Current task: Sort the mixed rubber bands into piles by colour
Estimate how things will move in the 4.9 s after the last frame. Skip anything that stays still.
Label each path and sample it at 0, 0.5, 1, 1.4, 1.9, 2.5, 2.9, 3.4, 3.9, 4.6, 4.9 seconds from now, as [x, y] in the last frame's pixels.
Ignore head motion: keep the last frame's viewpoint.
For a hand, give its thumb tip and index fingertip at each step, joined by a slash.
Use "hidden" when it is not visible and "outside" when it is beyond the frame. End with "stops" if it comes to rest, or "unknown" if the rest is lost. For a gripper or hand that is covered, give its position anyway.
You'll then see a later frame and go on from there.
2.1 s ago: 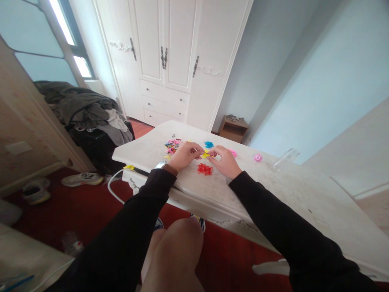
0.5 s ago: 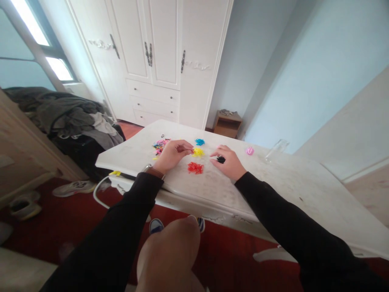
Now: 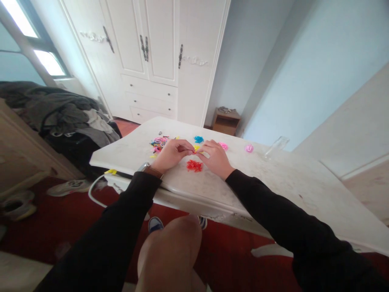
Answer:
red rubber band: [196, 152] [195, 152] [198, 149] [199, 165] hidden hidden hidden hidden hidden hidden hidden
blue rubber band: hidden hidden hidden hidden hidden hidden hidden [172, 139] [193, 146] [192, 148] [197, 150]
left hand: [195, 153]/[194, 152] [187, 150]/[189, 151] [190, 148]/[191, 150] [186, 146]/[187, 148] [169, 143]/[171, 141] [168, 141]/[171, 143] [167, 140]/[170, 138] [173, 140]/[172, 138] [191, 148]/[193, 147] [192, 150]/[192, 151] [195, 153]/[195, 153]
right hand: [196, 154]/[196, 156] [202, 150]/[202, 155] [204, 151]/[205, 155] [201, 165]/[201, 168] [206, 162]/[201, 162] [205, 162]/[201, 163] [205, 162]/[201, 164] [204, 162]/[200, 165] [199, 162]/[194, 156] [200, 158]/[197, 154] [197, 153]/[197, 153]

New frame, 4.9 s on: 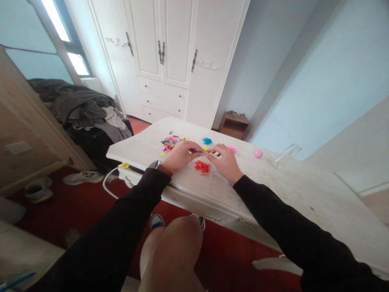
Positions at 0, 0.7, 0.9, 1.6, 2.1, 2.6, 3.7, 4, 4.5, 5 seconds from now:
blue rubber band: [205, 152] [206, 153] [209, 149] [215, 139] [209, 137] hidden hidden hidden hidden hidden
blue rubber band: hidden hidden hidden hidden hidden [200, 146] [211, 145] [206, 142] hidden hidden
red rubber band: hidden hidden hidden hidden [199, 146] [199, 147] [197, 147] [196, 145] [197, 145] [208, 166]
left hand: [204, 154]/[204, 154] [203, 154]/[202, 156] [200, 151]/[200, 155] [199, 149]/[201, 150] [199, 150]/[200, 148] [200, 149]/[199, 149] [197, 149]/[196, 148] [199, 146]/[195, 147] [198, 142]/[194, 145] [201, 147]/[200, 150]
right hand: [206, 155]/[206, 155] [208, 153]/[209, 157] [218, 148]/[218, 152] [218, 140]/[218, 141] [211, 136]/[211, 138] [198, 149]/[200, 151] [215, 146]/[213, 148] [209, 144]/[208, 147] [197, 147]/[198, 152] [210, 165]/[210, 168]

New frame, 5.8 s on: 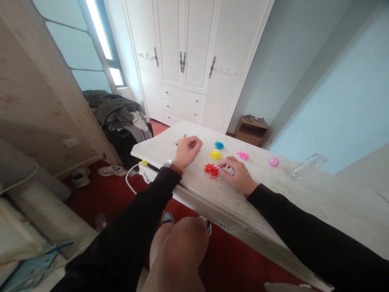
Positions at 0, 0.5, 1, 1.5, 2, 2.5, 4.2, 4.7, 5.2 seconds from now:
left hand: [200, 143]/[201, 148] [183, 147]/[185, 144] [185, 145]/[186, 147] [185, 147]/[185, 147] [184, 148]/[188, 144] [183, 146]/[187, 142] [183, 149]/[186, 145] [184, 149]/[187, 145] [185, 147]/[186, 147]

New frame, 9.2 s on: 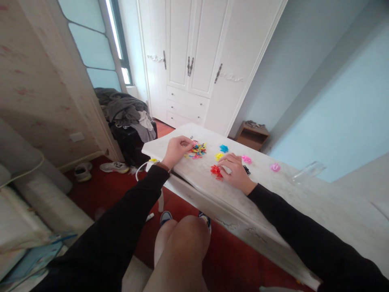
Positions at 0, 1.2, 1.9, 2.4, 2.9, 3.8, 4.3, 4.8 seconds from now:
pink rubber band: hidden [235, 156] [234, 155] [234, 156] [254, 153] [251, 157] hidden hidden
left hand: [194, 145]/[193, 145] [231, 160]/[231, 158] [229, 158]/[232, 157] [231, 158]/[233, 159] [225, 153]/[228, 157] [228, 155]/[227, 153] [233, 158]/[230, 154] [235, 163]/[232, 157]
right hand: [221, 167]/[218, 170] [237, 157]/[236, 159] [237, 157]/[237, 158] [236, 158]/[236, 158] [253, 150]/[253, 151] [250, 157]/[252, 157] [244, 157]/[243, 155] [237, 159]/[234, 162]

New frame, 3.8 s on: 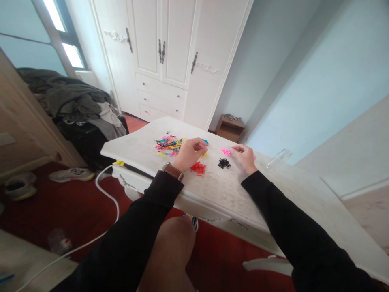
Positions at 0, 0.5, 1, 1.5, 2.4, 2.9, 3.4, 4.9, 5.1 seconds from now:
yellow rubber band: hidden hidden [214, 153] [214, 153] [213, 152] [213, 152] [213, 152] [213, 151] [233, 141]
left hand: [208, 150]/[207, 148] [212, 152]/[209, 149] [215, 157]/[212, 151] [214, 155]/[211, 154] [215, 155]/[214, 153] [214, 154]/[213, 153] [214, 154]/[213, 153] [211, 151]/[209, 153] [205, 149]/[205, 151]
right hand: [230, 149]/[232, 149] [224, 150]/[223, 149] [217, 154]/[214, 156] [218, 153]/[216, 155] [216, 153]/[216, 155] [215, 153]/[216, 153] [215, 153]/[215, 153] [218, 150]/[219, 152] [234, 142]/[236, 144]

